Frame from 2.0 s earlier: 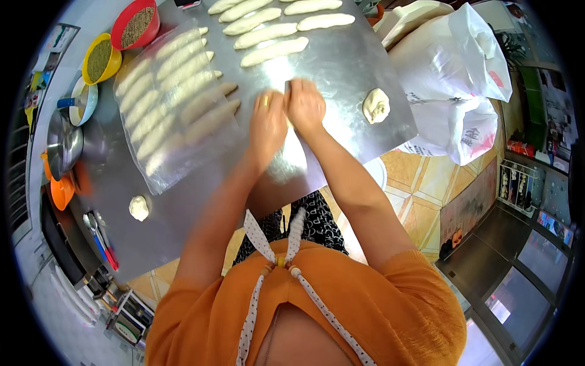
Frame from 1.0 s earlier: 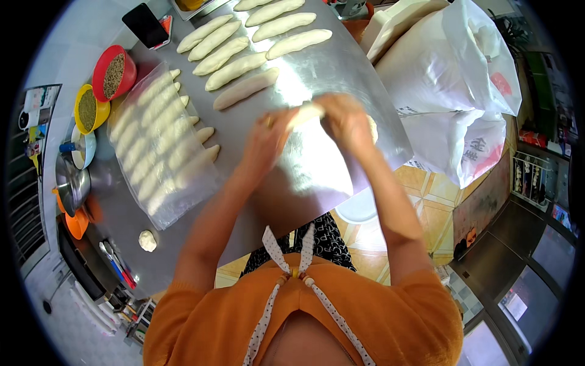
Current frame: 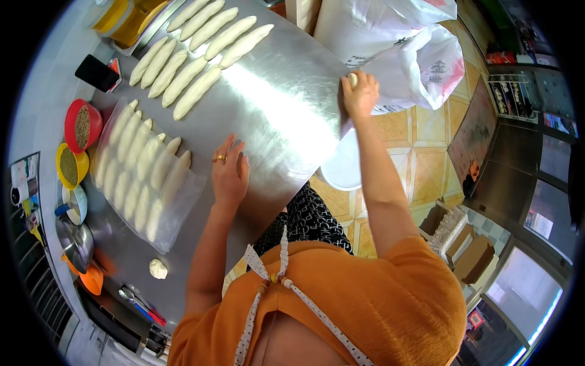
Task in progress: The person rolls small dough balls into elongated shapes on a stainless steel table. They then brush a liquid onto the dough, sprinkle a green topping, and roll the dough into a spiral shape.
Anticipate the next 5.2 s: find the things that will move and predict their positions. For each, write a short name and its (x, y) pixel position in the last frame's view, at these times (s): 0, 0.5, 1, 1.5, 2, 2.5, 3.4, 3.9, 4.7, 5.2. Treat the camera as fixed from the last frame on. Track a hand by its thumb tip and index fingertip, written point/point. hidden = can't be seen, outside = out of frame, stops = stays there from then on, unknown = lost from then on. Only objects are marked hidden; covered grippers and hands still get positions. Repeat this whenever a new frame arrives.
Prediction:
piece of white dough: (352, 81) (258, 153) (246, 138) (247, 128) (245, 148) (246, 127) (247, 89) (207, 110) stops
piece of white dough: (158, 269) (158, 269) (158, 269) (158, 269) (158, 269) (158, 269) (158, 269) (158, 269) (165, 220) (280, 130)
left hand: (242, 158)/(241, 145) (251, 161)/(248, 147) (256, 145)/(249, 147) (252, 136)/(241, 140) (250, 153)/(245, 147) (268, 141)/(259, 119) (234, 81)/(210, 68) (204, 130)/(204, 110) (178, 211)/(170, 209) (283, 129)/(270, 125)
right hand: (343, 78)/(349, 75) (261, 142)/(255, 128) (233, 114)/(240, 116) (243, 99)/(248, 98) (232, 125)/(241, 124) (249, 141)/(246, 117) (249, 67)/(256, 41) (231, 96)/(216, 90) (223, 166)/(220, 163) (270, 93)/(275, 92)

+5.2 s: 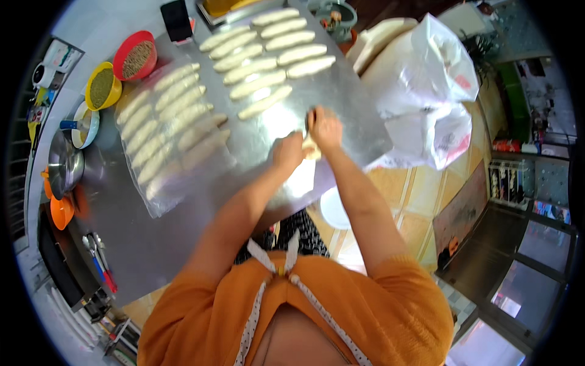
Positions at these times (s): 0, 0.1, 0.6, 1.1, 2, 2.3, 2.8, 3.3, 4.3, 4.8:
piece of white dough: (311, 146) (309, 143) (305, 141) (323, 139) (310, 87) (306, 92) (318, 85) stops
piece of white dough: (250, 70) (250, 70) (250, 70) (250, 70) (250, 70) (250, 70) (240, 79) (248, 71) stops
clear plastic sheet: (174, 133) (174, 133) (174, 133) (174, 133) (174, 133) (174, 133) (174, 133) (174, 133) (169, 136) (150, 143)
left hand: (309, 148)/(300, 141) (308, 146)/(299, 143) (301, 143)/(297, 138) (320, 147)/(321, 131) (296, 97)/(299, 83) (257, 106)/(246, 89) (229, 91)/(225, 83) (257, 101)/(243, 80) (156, 197)/(156, 197) (158, 98)/(149, 100)
right hand: (310, 114)/(315, 115) (308, 111)/(311, 113) (304, 115)/(306, 120) (320, 140)/(329, 124) (328, 86)/(320, 76) (305, 81)/(302, 65) (257, 72)/(249, 69) (269, 91)/(265, 70) (221, 145)/(231, 148) (181, 166)/(185, 164)

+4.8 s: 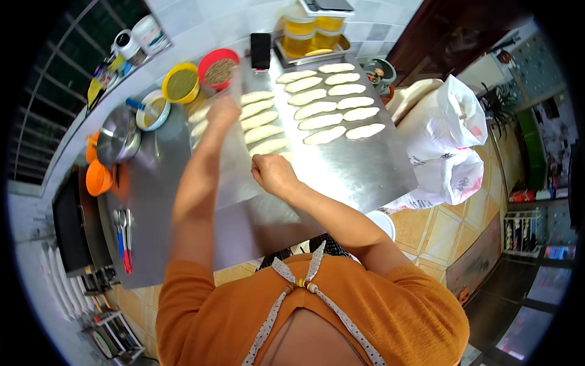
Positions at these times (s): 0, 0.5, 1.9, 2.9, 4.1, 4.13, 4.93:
clear plastic sheet: (230, 142) (315, 120) (332, 111) (330, 105) stops
blue and red tongs: (123, 240) (123, 240) (123, 240) (123, 240) (132, 229) (133, 226) (118, 238)
left hand: (242, 109)/(231, 108) (324, 64)/(322, 73) (321, 126)/(308, 107) (219, 221)/(196, 215) (141, 235)/(129, 227) (142, 234)/(130, 226) (126, 249)/(116, 239)
right hand: (257, 166)/(261, 166) (368, 148)/(369, 149) (353, 102)/(359, 88) (276, 202)/(283, 179) (163, 248)/(153, 236) (164, 258)/(154, 245) (160, 210)/(155, 192)

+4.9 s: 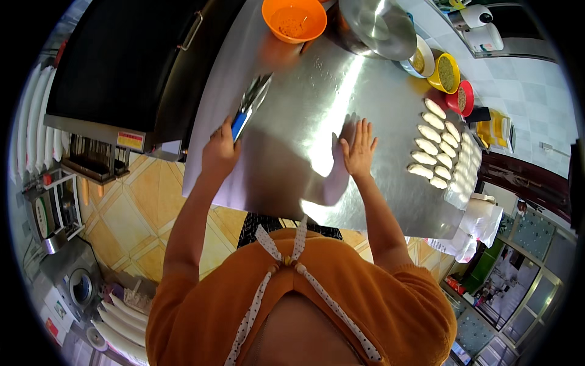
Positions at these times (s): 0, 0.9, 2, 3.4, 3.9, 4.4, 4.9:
blue and red tongs: (241, 119) (253, 124) (243, 130) (243, 130) (243, 130) (227, 122) (242, 131)
left hand: (237, 141)/(229, 115) (248, 145)/(239, 120) (294, 186)/(276, 166) (285, 196)/(272, 176) (252, 154)/(245, 134) (221, 140)/(220, 118) (293, 163)/(296, 136)
right hand: (341, 136)/(357, 118) (365, 146)/(372, 140) (309, 102)/(317, 77) (336, 82)/(351, 62) (390, 96)/(410, 93) (325, 155)/(343, 133) (339, 165)/(354, 147)

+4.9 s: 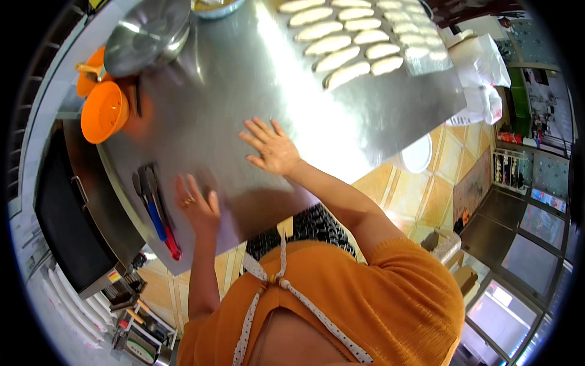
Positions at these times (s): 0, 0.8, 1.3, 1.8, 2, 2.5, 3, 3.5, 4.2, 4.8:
piece of white dough: hidden (295, 8) (270, 120) (259, 137) stops
white enamel bowl of yellow paste: (218, 6) (218, 6) (218, 6) (218, 6) (218, 6) (218, 6) outside outside (240, 24) (284, 107)
blue-handled metal spatula: hidden outside outside outside outside outside outside outside (226, 14) (310, 67)
left hand: (212, 192)/(188, 176) (248, 153)/(224, 136) (272, 110)/(273, 107) (257, 60)/(247, 57) outside/(257, 4) outside (210, 16)/(217, 22) (220, 19)/(223, 31) (230, 46)/(234, 51) (269, 128)/(271, 125)
right hand: (255, 152)/(252, 125) (299, 8)/(297, 3) (278, 59)/(286, 66) outside outside outside outside/(300, 2) outside/(296, 6) (252, 2)/(236, 5) (320, 60)/(310, 56)

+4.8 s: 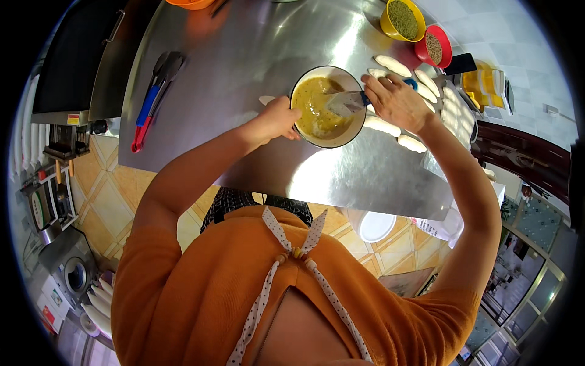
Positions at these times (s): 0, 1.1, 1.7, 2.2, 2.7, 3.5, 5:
white enamel bowl of yellow paste: (327, 106) (342, 136) (349, 148) (351, 145) (343, 151) (347, 154) (350, 152)
blue-handled metal spatula: (364, 97) (356, 160) (354, 162) (356, 162) (366, 169) (361, 167) (354, 166)
left hand: (299, 112)/(300, 112) (311, 139)/(311, 127) (318, 145)/(315, 138) (318, 144)/(316, 136) (313, 159)/(317, 154) (314, 154)/(311, 146) (319, 154)/(319, 130)
right hand: (378, 98)/(374, 90) (361, 158)/(358, 172) (359, 173)/(361, 177) (362, 162)/(356, 177) (375, 183)/(373, 188) (367, 182)/(363, 182) (362, 166)/(364, 180)

